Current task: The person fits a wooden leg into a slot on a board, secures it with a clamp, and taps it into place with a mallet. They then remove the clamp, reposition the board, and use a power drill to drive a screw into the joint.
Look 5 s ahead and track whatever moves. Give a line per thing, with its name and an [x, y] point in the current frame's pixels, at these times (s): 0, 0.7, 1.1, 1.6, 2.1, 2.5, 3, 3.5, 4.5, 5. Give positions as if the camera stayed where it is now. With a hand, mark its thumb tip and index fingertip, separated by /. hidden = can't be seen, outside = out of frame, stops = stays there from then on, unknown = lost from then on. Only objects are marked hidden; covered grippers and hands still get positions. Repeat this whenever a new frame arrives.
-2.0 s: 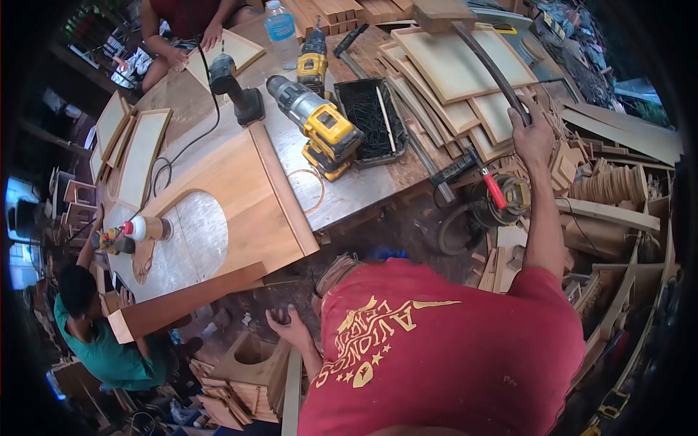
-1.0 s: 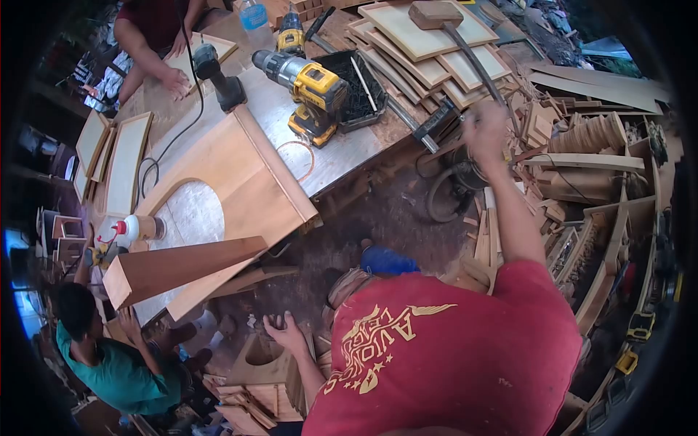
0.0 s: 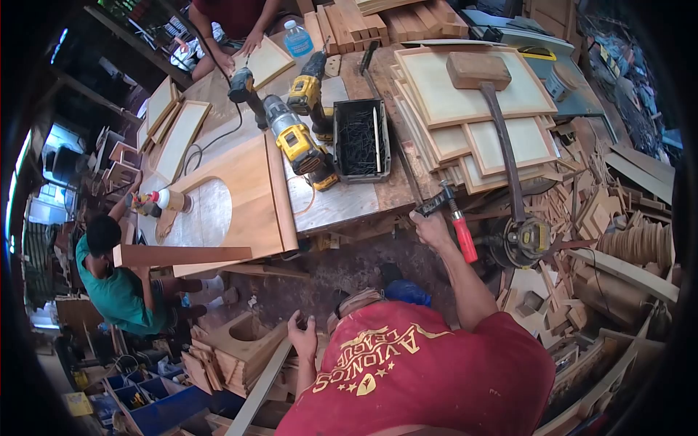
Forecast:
long bar clamp with red handle: [397, 147] [420, 144] [407, 235] [215, 395] [266, 388] [255, 339] [211, 299] [172, 296] [210, 259] [207, 257]
left hand: [312, 318]/[298, 312] [318, 322]/[304, 313] [216, 351]/[202, 343] [115, 391]/[99, 376] [228, 341]/[238, 341] [246, 305]/[257, 309] [248, 284]/[235, 278] [239, 267]/[225, 240] [261, 260]/[264, 253] [259, 260]/[260, 255]
right hand: [411, 214]/[416, 224] [428, 230]/[430, 230] [413, 310]/[416, 293] [337, 405]/[331, 396] [325, 433]/[326, 391] [253, 366]/[210, 318] [100, 310]/[96, 269] [97, 282]/[102, 264] [104, 266]/[108, 254] [110, 257]/[121, 256]

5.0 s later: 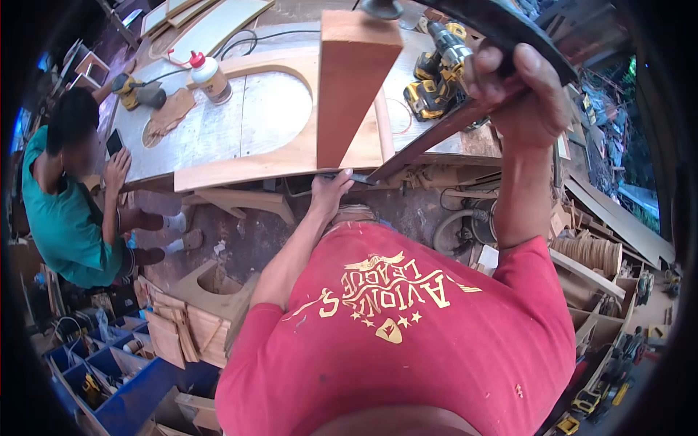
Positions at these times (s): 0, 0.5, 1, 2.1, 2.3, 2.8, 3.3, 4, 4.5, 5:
long bar clamp with red handle: [447, 126] [438, 125] [434, 127] [464, 125] [461, 124] [455, 118] [450, 121] [445, 124] [456, 125] [482, 125]
left hand: [347, 172]/[344, 167] [345, 171]/[341, 164] [334, 177]/[329, 167] [334, 166]/[333, 156] [333, 166]/[333, 156] [333, 166]/[333, 157] [332, 169]/[331, 156] [326, 168]/[324, 143] [324, 169]/[325, 151] [329, 167]/[327, 154]
right hand: [529, 40]/[485, 43] [499, 50]/[450, 60] [508, 52]/[464, 40] [505, 40]/[472, 61] [499, 46]/[467, 70] [489, 41]/[459, 64] [489, 42]/[456, 65] [494, 45]/[466, 74] [489, 44]/[465, 73] [497, 39]/[467, 47]

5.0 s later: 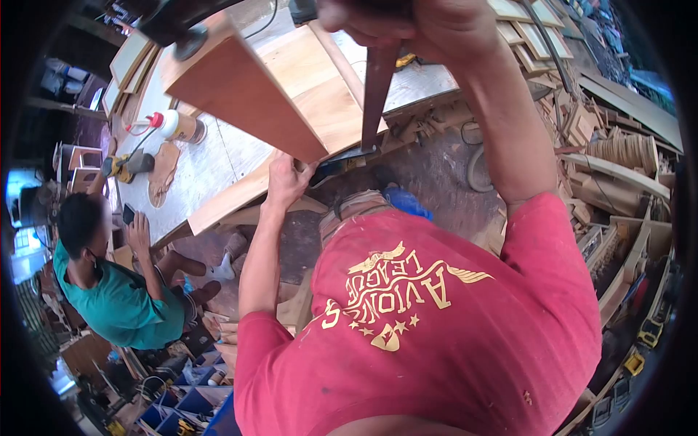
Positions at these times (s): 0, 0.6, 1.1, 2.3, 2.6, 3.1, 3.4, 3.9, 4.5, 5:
long bar clamp with red handle: [380, 71] [436, 68] [438, 62] [445, 54] [433, 39] [427, 43] [421, 51] [423, 51] [421, 52] [400, 56]
right hand: outside outside/[337, 13] outside outside outside outside outside outside outside outside

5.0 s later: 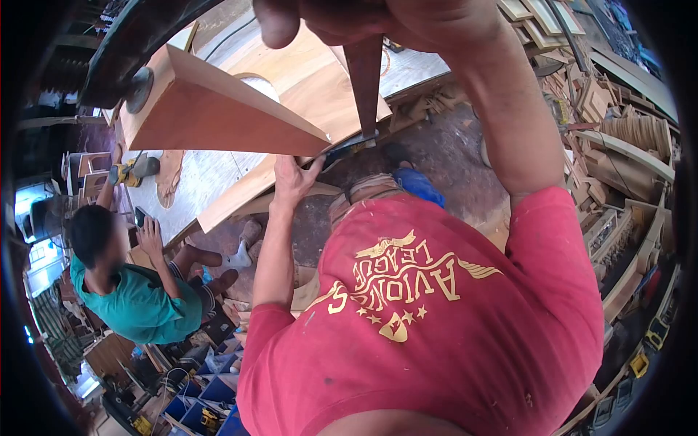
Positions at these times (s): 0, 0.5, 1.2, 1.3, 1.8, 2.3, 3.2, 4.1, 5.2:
long bar clamp with red handle: [364, 68] [367, 64] [370, 65] [370, 66] [369, 60] outside [366, 43] [424, 14] [430, 15]
left hand: [320, 158]/[304, 140] [324, 148]/[313, 138] [321, 148]/[317, 139] [322, 149]/[317, 140] [310, 168]/[279, 141] unknown
right hand: outside outside outside outside outside outside outside [327, 60]/[289, 64] [308, 59]/[283, 71]

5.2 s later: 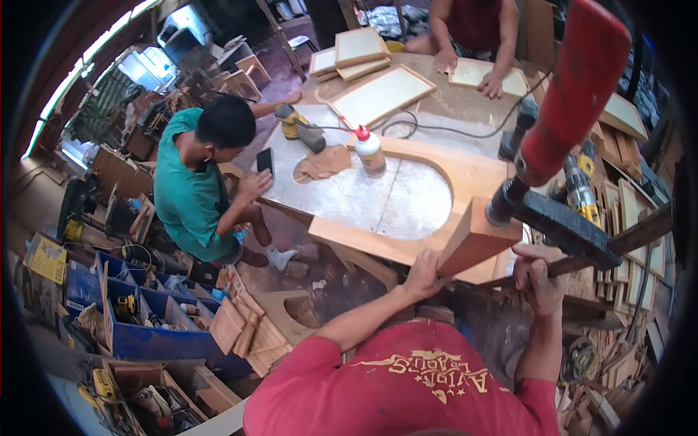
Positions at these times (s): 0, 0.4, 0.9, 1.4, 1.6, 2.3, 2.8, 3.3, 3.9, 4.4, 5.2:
wooden mallet with dark handle: [641, 274] [641, 274] [641, 274] [641, 274] [641, 274] [641, 274] [641, 274] [641, 274] [650, 246] [671, 242] [422, 353]
long bar clamp with red handle: [578, 259] [559, 285] [555, 282] [564, 268] [561, 263] [549, 274] [549, 256] [553, 227] [526, 288] stops
left hand: [451, 277]/[449, 249] [438, 277]/[445, 262] [441, 275]/[446, 263] [443, 275]/[446, 268] [443, 274]/[447, 268] [430, 275]/[436, 255] [438, 275]/[442, 264] [435, 274]/[434, 253] [381, 299]/[361, 290] [443, 275]/[392, 203] [535, 242]/[552, 217]
right hand: [537, 263]/[516, 247] [526, 261]/[514, 247] [515, 260]/[505, 248] [517, 264]/[507, 253] [516, 264]/[506, 253] [499, 269]/[509, 245] [482, 272]/[485, 259] [488, 291]/[510, 265] [633, 302]/[642, 295] [644, 303]/[649, 297] [406, 388]/[423, 370]

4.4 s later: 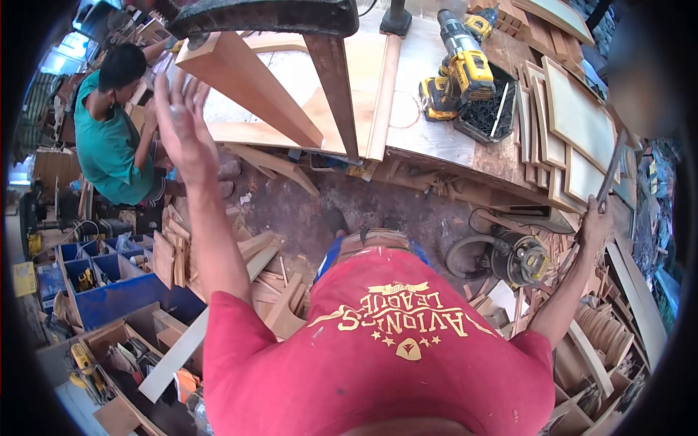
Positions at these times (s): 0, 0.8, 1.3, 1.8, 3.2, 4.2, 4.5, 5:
wooden mallet with dark handle: [624, 133] [270, 226] [248, 180] [255, 181] [266, 166] [265, 172] stops
left hand: [170, 107]/[167, 73] [198, 37]/[246, 9] [221, 11]/[254, 12] [219, 1]/outside [211, 3]/outside [218, 6]/outside [213, 9]/[249, 2] [222, 1]/outside
right hand: [592, 198]/[598, 192] [289, 275]/[308, 255] [251, 199]/[274, 180] [249, 201]/[271, 181] [247, 191]/[270, 174] [249, 196]/[272, 178] [253, 198]/[274, 178] [252, 201]/[273, 182]

